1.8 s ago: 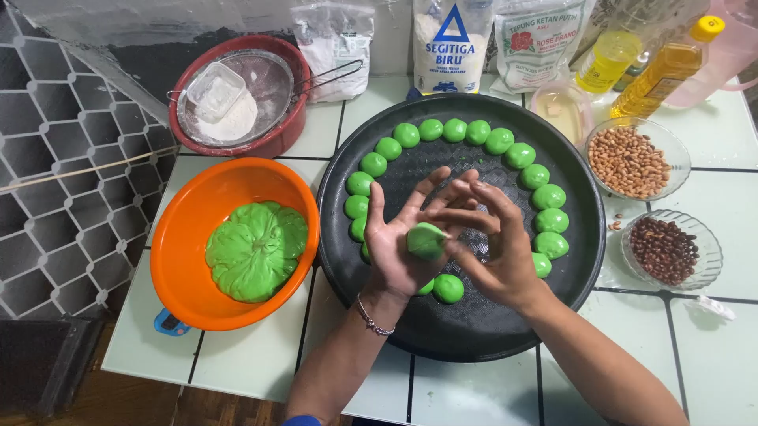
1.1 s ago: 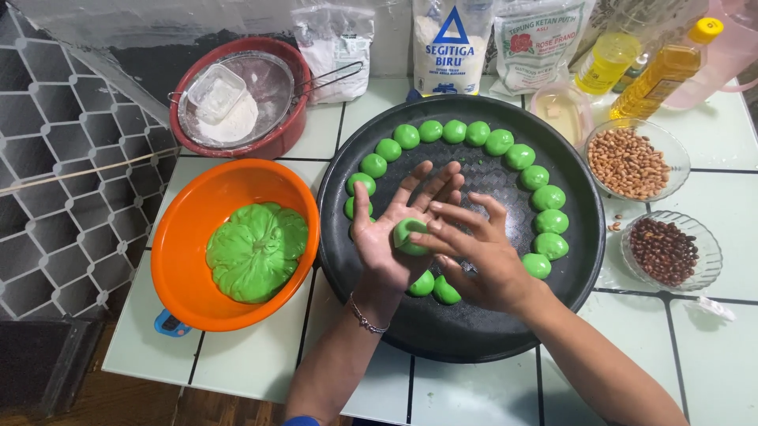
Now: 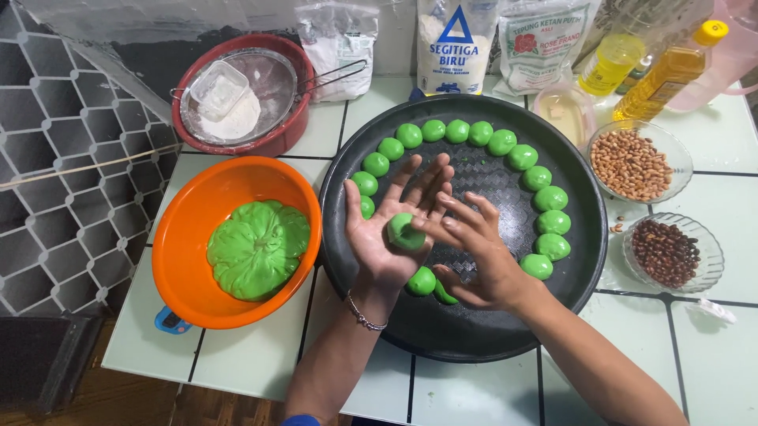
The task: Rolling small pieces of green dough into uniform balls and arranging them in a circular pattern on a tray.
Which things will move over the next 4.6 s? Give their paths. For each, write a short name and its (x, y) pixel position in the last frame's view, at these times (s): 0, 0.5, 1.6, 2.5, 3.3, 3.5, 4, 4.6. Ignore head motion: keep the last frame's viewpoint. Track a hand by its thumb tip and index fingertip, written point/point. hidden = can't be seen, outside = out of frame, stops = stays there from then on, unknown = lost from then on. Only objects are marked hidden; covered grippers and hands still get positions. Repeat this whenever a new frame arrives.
green dough ball: (405, 232) (396, 230) (418, 234) (424, 241) (467, 197) (419, 227) hidden hidden
left hand: (341, 178)/(416, 157) (331, 178)/(404, 153) (373, 186)/(418, 189) (352, 182)/(427, 155) (373, 181)/(437, 175) (380, 200)/(449, 174) (414, 201)/(476, 188) (409, 202)/(477, 192)
right hand: (428, 266)/(439, 220) (433, 264)/(434, 217) (432, 263)/(412, 233) (422, 270)/(423, 219) (467, 213)/(473, 171) (429, 265)/(414, 230) (415, 293)/(399, 239) (423, 297)/(397, 253)

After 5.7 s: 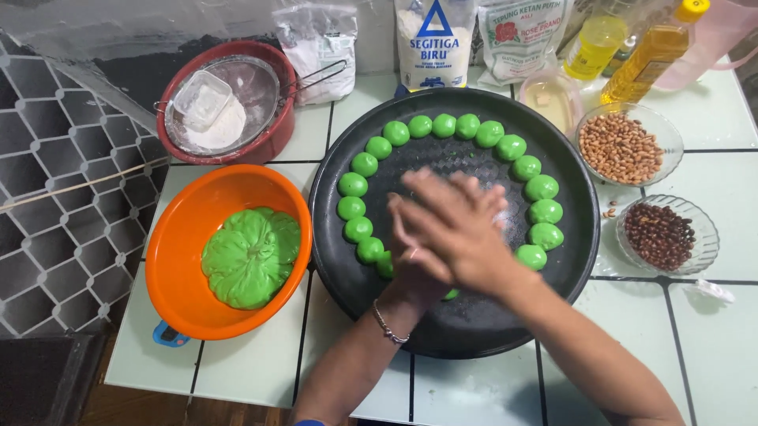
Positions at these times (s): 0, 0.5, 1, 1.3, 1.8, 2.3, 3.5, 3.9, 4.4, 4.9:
left hand: (396, 193)/(460, 177) (370, 188)/(444, 169) (381, 190)/(454, 162) (394, 183)/(445, 155) (364, 192)/(439, 163) (408, 180)/(478, 172) (387, 186)/(468, 176) (388, 186)/(467, 179) (377, 295)/(381, 214) (390, 196)/(465, 172)
right hand: (404, 257)/(394, 207) (434, 244)/(406, 212) (409, 309)/(372, 261) (415, 280)/(383, 232) (400, 260)/(385, 208) (429, 254)/(409, 199) (531, 278)/(489, 168) (512, 279)/(467, 172) (459, 281)/(424, 192) (402, 332)/(367, 266)

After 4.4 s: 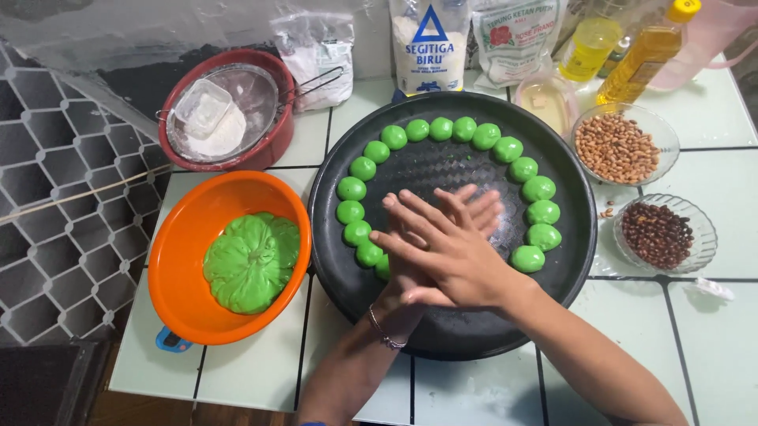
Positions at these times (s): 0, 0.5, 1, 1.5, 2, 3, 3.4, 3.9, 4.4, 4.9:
green dough ball: hidden hidden hidden (432, 251) hidden hidden hidden hidden (439, 254) (454, 234)
left hand: (375, 297)/(378, 217) (387, 199)/(461, 175) (406, 219)/(455, 175) (378, 194)/(458, 171) (396, 198)/(463, 177) (390, 187)/(433, 173) (375, 202)/(429, 166) (386, 202)/(448, 168) (393, 198)/(461, 172) (381, 193)/(436, 180)
right hand: (454, 283)/(419, 195) (399, 335)/(364, 269) (401, 281)/(378, 226) (417, 306)/(399, 239) (400, 296)/(374, 248) (416, 261)/(389, 232) (430, 270)/(394, 228) (406, 305)/(375, 260) (411, 271)/(387, 224) (431, 245)/(408, 193)

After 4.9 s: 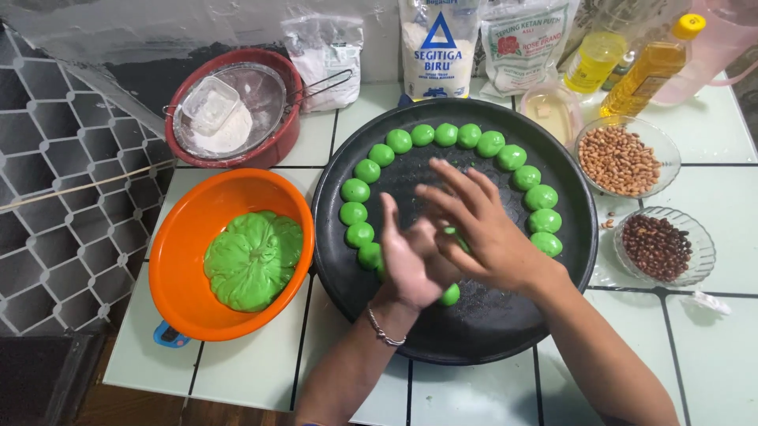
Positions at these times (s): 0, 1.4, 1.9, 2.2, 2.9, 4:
green dough ball: (457, 239) hidden hidden hidden hidden (449, 254)
left hand: (386, 196)/(441, 185) (406, 204)/(469, 188) (382, 197)/(464, 181) (379, 195)/(463, 179) (376, 203)/(456, 180) (398, 200)/(475, 184)
right hand: (435, 249)/(414, 197) (410, 306)/(374, 267) (401, 291)/(380, 245) (407, 314)/(373, 270) (423, 272)/(400, 228) (414, 268)/(398, 226)

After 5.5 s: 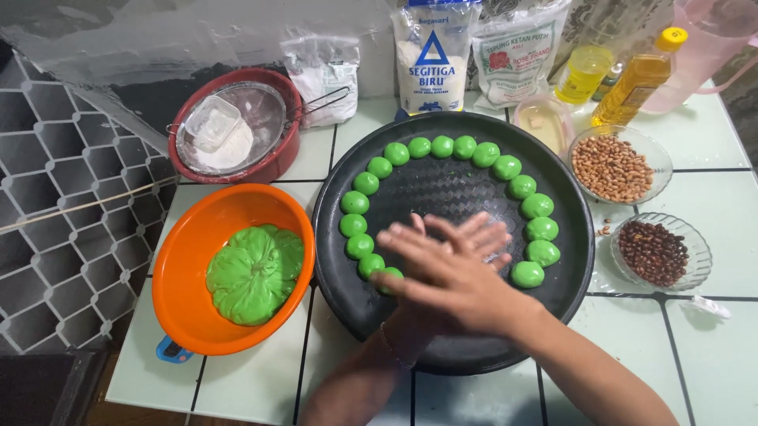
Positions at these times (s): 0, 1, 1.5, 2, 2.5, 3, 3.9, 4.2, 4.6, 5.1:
green dough ball: hidden hidden hidden hidden hidden (459, 259) (436, 261) (430, 262) hidden hidden
left hand: (410, 219)/(471, 204) (383, 218)/(436, 197) (385, 213)/(465, 190) (403, 218)/(484, 203) (390, 215)/(471, 197) (382, 210)/(461, 195) (382, 205)/(463, 186) (370, 202)/(462, 184) (372, 204)/(439, 180) (377, 207)/(445, 184)
right hand: (408, 300)/(380, 274) (421, 279)/(399, 237) (408, 304)/(380, 288) (408, 311)/(378, 302) (415, 282)/(399, 253) (424, 271)/(408, 228) (426, 274)/(401, 239) (516, 219)/(466, 197) (417, 253)/(408, 211) (425, 265)/(405, 226)

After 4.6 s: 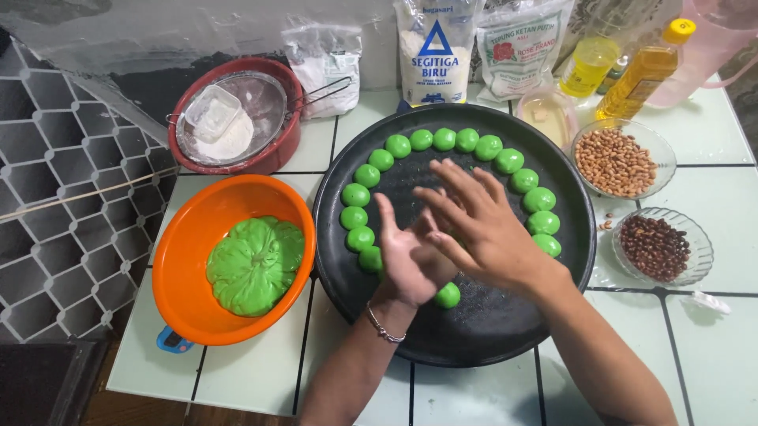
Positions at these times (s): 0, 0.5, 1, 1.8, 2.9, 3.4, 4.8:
left hand: (374, 196)/(443, 171) (379, 199)/(449, 176) (375, 199)/(444, 170) (381, 205)/(454, 177) (376, 194)/(430, 214) (380, 195)/(450, 176) (381, 202)/(416, 238)
right hand: (420, 245)/(411, 202) (428, 257)/(408, 217) (418, 297)/(387, 256) (418, 315)/(384, 274) (419, 252)/(405, 206) (417, 278)/(390, 241) (397, 268)/(379, 225)

